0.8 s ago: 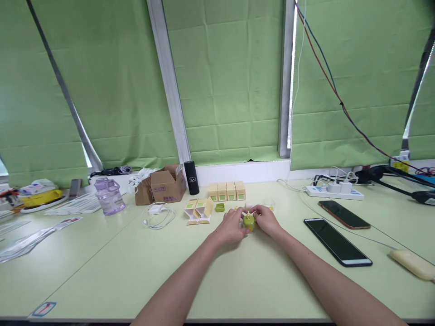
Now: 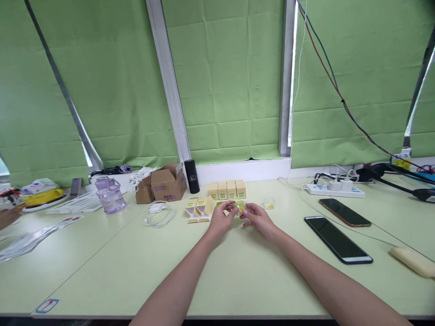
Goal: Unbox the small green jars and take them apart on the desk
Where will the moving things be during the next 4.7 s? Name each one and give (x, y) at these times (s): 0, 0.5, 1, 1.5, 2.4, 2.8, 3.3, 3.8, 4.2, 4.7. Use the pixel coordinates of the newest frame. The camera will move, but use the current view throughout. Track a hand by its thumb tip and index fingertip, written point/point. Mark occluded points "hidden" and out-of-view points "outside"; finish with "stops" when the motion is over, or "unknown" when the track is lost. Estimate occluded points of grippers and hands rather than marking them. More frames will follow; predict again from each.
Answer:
green jar base: (239, 206) (240, 207) (241, 207) (238, 209) (238, 212) (237, 210) (221, 203) stops
clear plastic jar lid: (241, 208) (242, 209) (243, 208) (242, 207) (242, 211) (242, 210) (244, 207) (259, 195) (261, 201) (260, 203)
left hand: (237, 207)/(236, 202) (233, 208)/(236, 203) (233, 208)/(237, 203) (234, 205)/(234, 203) (232, 209)/(235, 212) (231, 207)/(234, 209) (218, 196)/(217, 202) (220, 198)/(219, 204) stops
right hand: (242, 210)/(242, 208) (245, 209)/(241, 209) (247, 207)/(243, 207) (242, 214)/(245, 201) (240, 219)/(240, 206) (241, 218)/(240, 204) (248, 215)/(241, 200) (261, 200)/(257, 190) (264, 206)/(259, 197) (265, 206)/(259, 197)

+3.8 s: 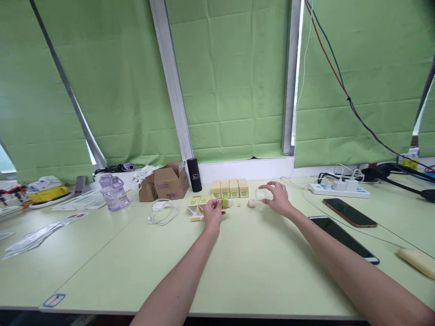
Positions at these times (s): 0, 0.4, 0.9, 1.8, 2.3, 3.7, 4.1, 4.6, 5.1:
green jar base: (225, 204) (226, 204) (226, 204) (238, 213) (242, 211) (244, 211) (243, 210) hidden hidden
small white inner pot: (230, 203) (231, 203) (231, 203) (241, 213) (247, 211) (248, 212) (247, 211) stops
left hand: (223, 197)/(222, 202) (224, 197)/(222, 203) (224, 198)/(223, 202) (236, 214)/(237, 214) (229, 206)/(228, 206) (243, 209)/(244, 205) (245, 210)/(245, 205) (243, 211)/(245, 205) (240, 211)/(245, 206)
right hand: (265, 199)/(260, 189) (267, 205)/(262, 196) (268, 205)/(262, 196) (249, 217)/(238, 210) (245, 215)/(244, 208) (245, 216)/(248, 209) (249, 215)/(245, 206) (248, 214)/(242, 209) (247, 213)/(241, 209)

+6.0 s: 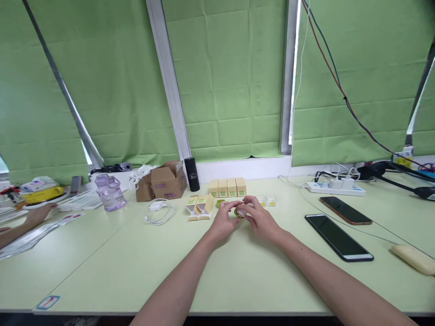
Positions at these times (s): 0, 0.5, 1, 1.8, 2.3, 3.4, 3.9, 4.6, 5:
green jar base: (239, 213) (236, 210) hidden hidden hidden (238, 210) (238, 210) (229, 203) (226, 202)
small white inner pot: (243, 212) (242, 209) (243, 209) (242, 212) (241, 211) (244, 209) (254, 199) stops
left hand: (239, 219)/(241, 202) (239, 216)/(237, 208) (240, 209)/(242, 204) (239, 213)/(243, 208) (239, 211)/(243, 210) (244, 215)/(243, 206) (240, 215)/(239, 206) (231, 209)/(230, 197) (229, 207)/(227, 196)
right hand: (250, 215)/(237, 211) (239, 213)/(243, 207) (246, 214)/(239, 207) (246, 215)/(238, 210) (249, 217)/(240, 212) (244, 210)/(242, 208) (255, 195)/(253, 197) (254, 198)/(253, 198) (252, 201)/(253, 196)

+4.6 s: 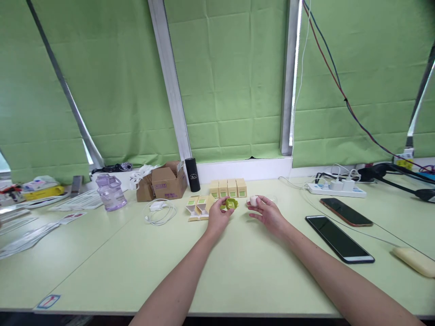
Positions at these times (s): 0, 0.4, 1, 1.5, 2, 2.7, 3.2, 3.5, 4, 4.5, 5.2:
green jar base: (230, 204) (227, 203) (227, 203) (225, 201) (223, 199) (223, 199) (223, 200) (227, 202) (237, 205) (243, 206) (244, 205)
small white inner pot: (254, 200) (255, 200) (252, 203) (242, 202) (237, 205) (238, 203) (239, 203) (239, 203) hidden hidden hidden
left hand: (232, 209)/(231, 198) (230, 207)/(227, 196) (231, 207)/(227, 196) (228, 206)/(225, 195) (226, 203)/(221, 193) (226, 203)/(221, 193) (227, 204)/(223, 194) (231, 206)/(227, 196) (239, 212)/(235, 201) (248, 211)/(239, 205) (245, 207)/(238, 204)
right hand: (255, 198)/(254, 199) (253, 201)/(254, 197) (250, 207)/(251, 198) (246, 206)/(241, 201) (240, 209)/(238, 204) (242, 205)/(238, 201) (248, 205)/(240, 194) (254, 211)/(249, 210) (249, 220)/(246, 209) (246, 214)/(245, 202) (246, 213)/(246, 202)

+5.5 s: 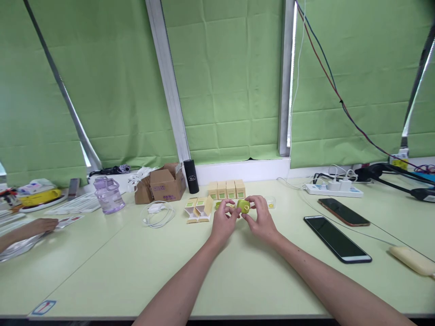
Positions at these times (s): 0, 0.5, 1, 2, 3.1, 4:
left hand: (240, 207)/(235, 205) (238, 211)/(236, 205) (238, 212)/(240, 207) (236, 212)/(239, 214) (239, 217)/(240, 205) (242, 219)/(243, 208)
right hand: (246, 213)/(245, 203) (246, 216)/(245, 203) (245, 216)/(243, 203) (243, 219)/(239, 206) (247, 215)/(240, 207) (249, 211)/(242, 213)

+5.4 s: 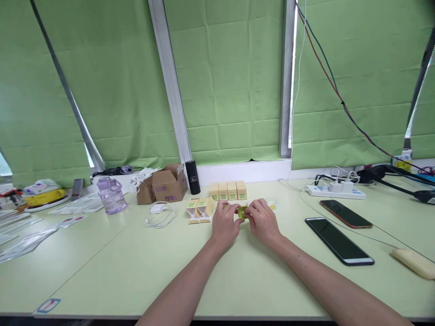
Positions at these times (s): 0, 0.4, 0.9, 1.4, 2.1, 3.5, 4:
green jar base: (242, 213) (241, 212) (233, 207) (226, 203) (224, 201) (224, 217) hidden
left hand: (241, 219)/(243, 208) (240, 219)/(241, 208) (232, 213)/(230, 202) (228, 208)/(223, 199) (220, 200)/(229, 209) (221, 223)/(221, 219) (239, 210)/(238, 204)
right hand: (251, 213)/(246, 217) (250, 212)/(246, 216) (249, 213)/(245, 216) (250, 214)/(246, 217) (249, 218)/(244, 222) (254, 194)/(250, 194) (275, 202)/(268, 192)

